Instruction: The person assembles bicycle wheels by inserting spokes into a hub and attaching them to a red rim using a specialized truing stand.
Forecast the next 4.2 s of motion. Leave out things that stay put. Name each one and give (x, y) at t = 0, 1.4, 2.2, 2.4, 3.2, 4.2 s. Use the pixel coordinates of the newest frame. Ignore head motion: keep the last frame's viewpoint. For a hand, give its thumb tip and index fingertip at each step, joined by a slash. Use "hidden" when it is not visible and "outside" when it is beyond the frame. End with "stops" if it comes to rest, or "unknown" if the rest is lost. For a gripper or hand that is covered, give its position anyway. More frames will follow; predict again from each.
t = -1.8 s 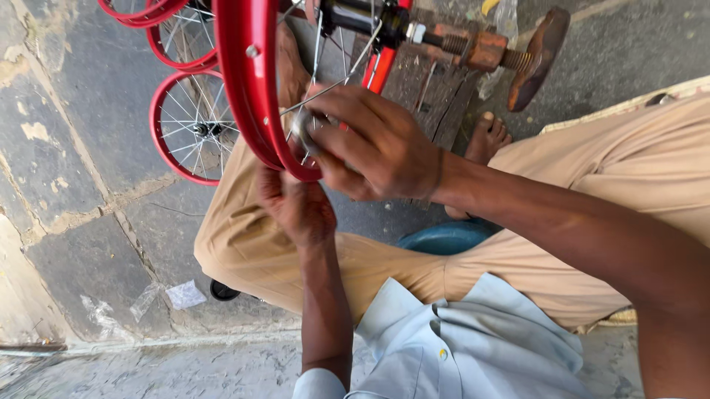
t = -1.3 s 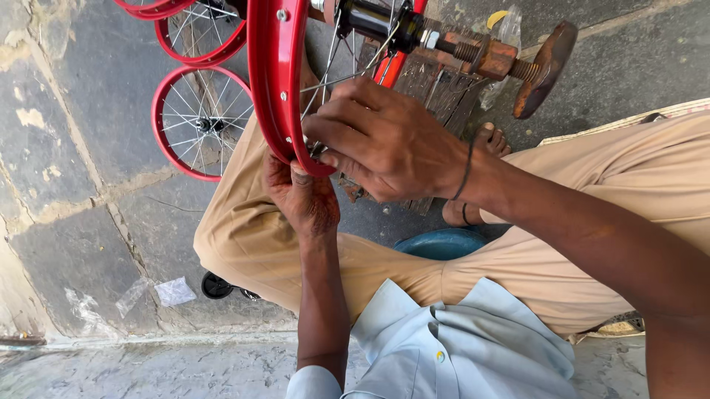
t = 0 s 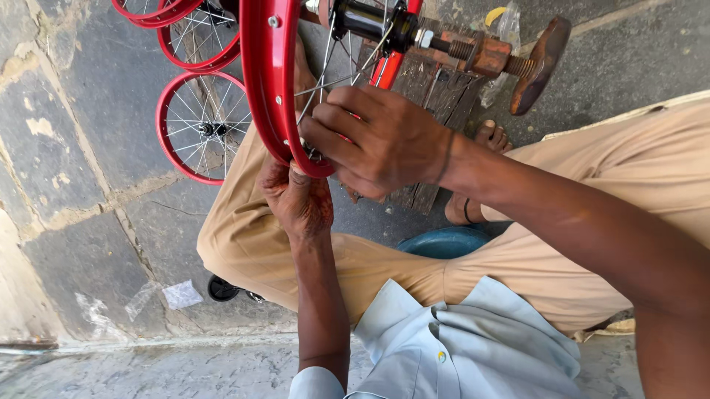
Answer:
small round metal spoke wrench: (312, 149) (317, 138) (322, 123) (327, 128) (296, 136) (304, 145)
left hand: (297, 164)/(294, 135) (299, 161)/(294, 131) (298, 161)/(290, 135) (304, 165)/(288, 136) (298, 171)/(281, 141) (297, 168)/(285, 144)
right hand: (329, 151)/(314, 122) (335, 143)/(329, 131) (337, 138)/(336, 114) (338, 146)/(341, 124) (332, 156)/(305, 135) (327, 148)/(309, 122)

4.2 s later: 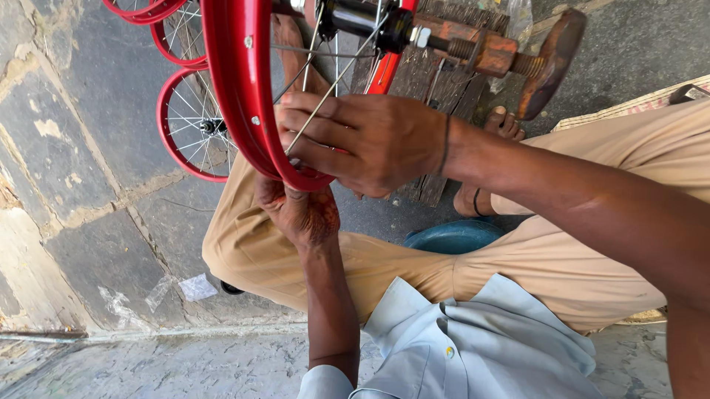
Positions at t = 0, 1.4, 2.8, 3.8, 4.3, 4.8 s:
red spoked bicycle wheel: (305, 58) (306, 59) (306, 51) (325, 2) (308, 25) (317, 8)
small round metal spoke wrench: (293, 157) (300, 151) (292, 143) hidden hidden hidden
left hand: (290, 177)/(278, 150) (303, 178)/(275, 141) (301, 184)/(285, 141) (288, 170)/(276, 133) (291, 179)/(285, 142) (304, 174)/(318, 160)
right hand: (318, 158)/(296, 135) (320, 153)/(317, 143) (313, 158)/(307, 146) (317, 164)/(280, 152) (308, 139)/(293, 129) (323, 176)/(308, 156)

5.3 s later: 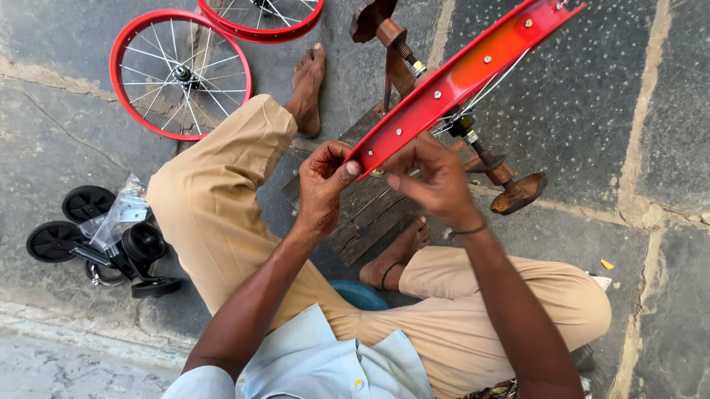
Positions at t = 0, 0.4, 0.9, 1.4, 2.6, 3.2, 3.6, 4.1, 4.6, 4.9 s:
red spoked bicycle wheel: (460, 89) (466, 89) (452, 90) (448, 89) (415, 101) (414, 108) (417, 112) (395, 104) (397, 106) (401, 105)
small round metal spoke wrench: (379, 171) (396, 162) (390, 168) hidden (420, 138) (400, 164) (386, 154) (369, 162) (370, 163) (374, 158)
left hand: (357, 165)/(355, 161) (359, 164)/(356, 160) (360, 163)/(360, 153) (356, 157)/(362, 149) (340, 171)/(332, 146) (337, 172)/(332, 153) (349, 170)/(344, 159) (330, 176)/(323, 145) (332, 175)/(321, 138) (337, 171)/(328, 139)
right hand: (379, 180)/(381, 150) (386, 169)/(385, 138) (379, 176)/(375, 144) (376, 170)/(388, 154) (402, 160)/(420, 148) (384, 182)/(405, 166) (377, 175)/(392, 152) (366, 181)/(379, 165) (366, 176)/(380, 159) (373, 188)/(388, 161)

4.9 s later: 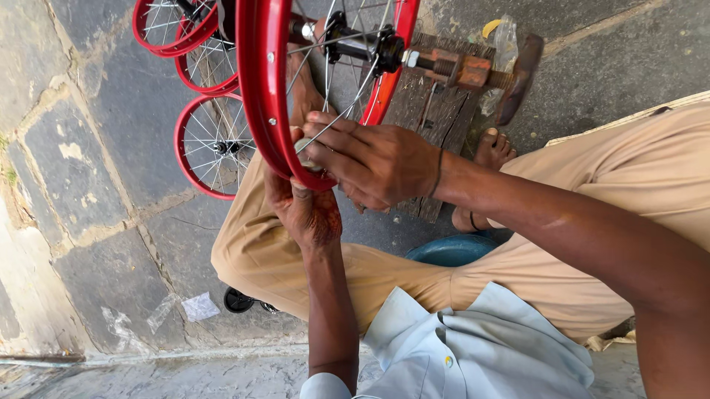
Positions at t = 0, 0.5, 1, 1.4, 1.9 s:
left hand: (295, 180)/(285, 149) (295, 181)/(281, 149) (297, 177)/(279, 152) (293, 179)/(283, 154) (300, 178)/(293, 161)
right hand: (337, 173)/(316, 149) (328, 166)/(317, 144) (323, 164)/(315, 149) (331, 167)/(315, 145) (328, 170)/(298, 142)

